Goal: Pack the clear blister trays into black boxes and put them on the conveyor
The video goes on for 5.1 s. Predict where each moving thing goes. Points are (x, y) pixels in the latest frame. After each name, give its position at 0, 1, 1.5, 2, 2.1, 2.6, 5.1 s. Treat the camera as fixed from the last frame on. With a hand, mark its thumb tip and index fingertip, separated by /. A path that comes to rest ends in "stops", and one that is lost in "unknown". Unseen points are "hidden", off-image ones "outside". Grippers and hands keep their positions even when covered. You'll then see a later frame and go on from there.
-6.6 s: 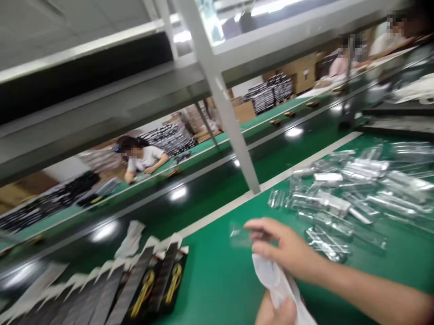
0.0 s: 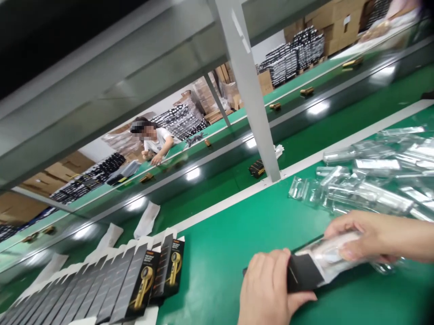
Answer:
black and gold box: (295, 274) (219, 179) (226, 179) stops
clear blister tray: hidden (296, 190) (291, 202) (285, 214) (281, 212) (281, 233) (298, 232)
white-wrapped product: (147, 219) (147, 219) (165, 207) (178, 193) (183, 194) (268, 230) (291, 243)
left hand: (316, 299)/(289, 251) (225, 179)/(219, 172) (166, 203)/(161, 205) (188, 186)/(190, 187) (194, 188)/(197, 189) (249, 219)/(272, 207) (249, 251)/(236, 235)
right hand: (335, 250)/(327, 252) (307, 199)/(289, 189) unknown

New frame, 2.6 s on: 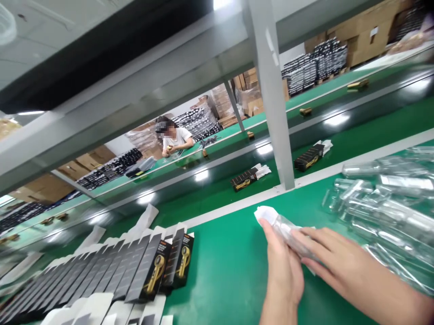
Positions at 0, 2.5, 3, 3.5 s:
clear blister tray: (295, 238) (312, 242) (313, 239) (337, 258)
white-wrapped product: (283, 231) (305, 249) (305, 241) (326, 261)
black and gold box: (180, 259) (180, 259) (216, 240) (278, 277)
left hand: (263, 220)/(286, 212) (261, 252)/(248, 235) (220, 253)/(208, 242) (297, 302)/(268, 258)
right hand: (309, 257)/(291, 234) (312, 241)/(299, 230) (311, 236)/(301, 226) (327, 246)/(318, 251)

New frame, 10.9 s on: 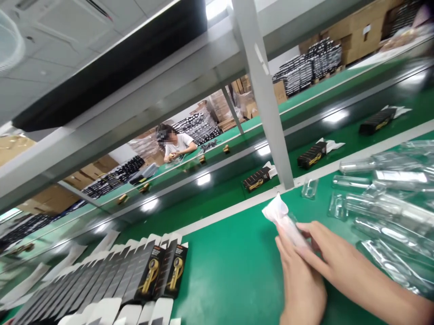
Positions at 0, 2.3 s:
clear blister tray: (298, 235) (343, 261)
white-wrapped product: (286, 224) (336, 265)
black and gold box: (174, 270) (304, 269)
left hand: (314, 252)/(282, 228) (328, 309)/(294, 257)
right hand: (297, 245)/(292, 234) (337, 269)/(325, 266)

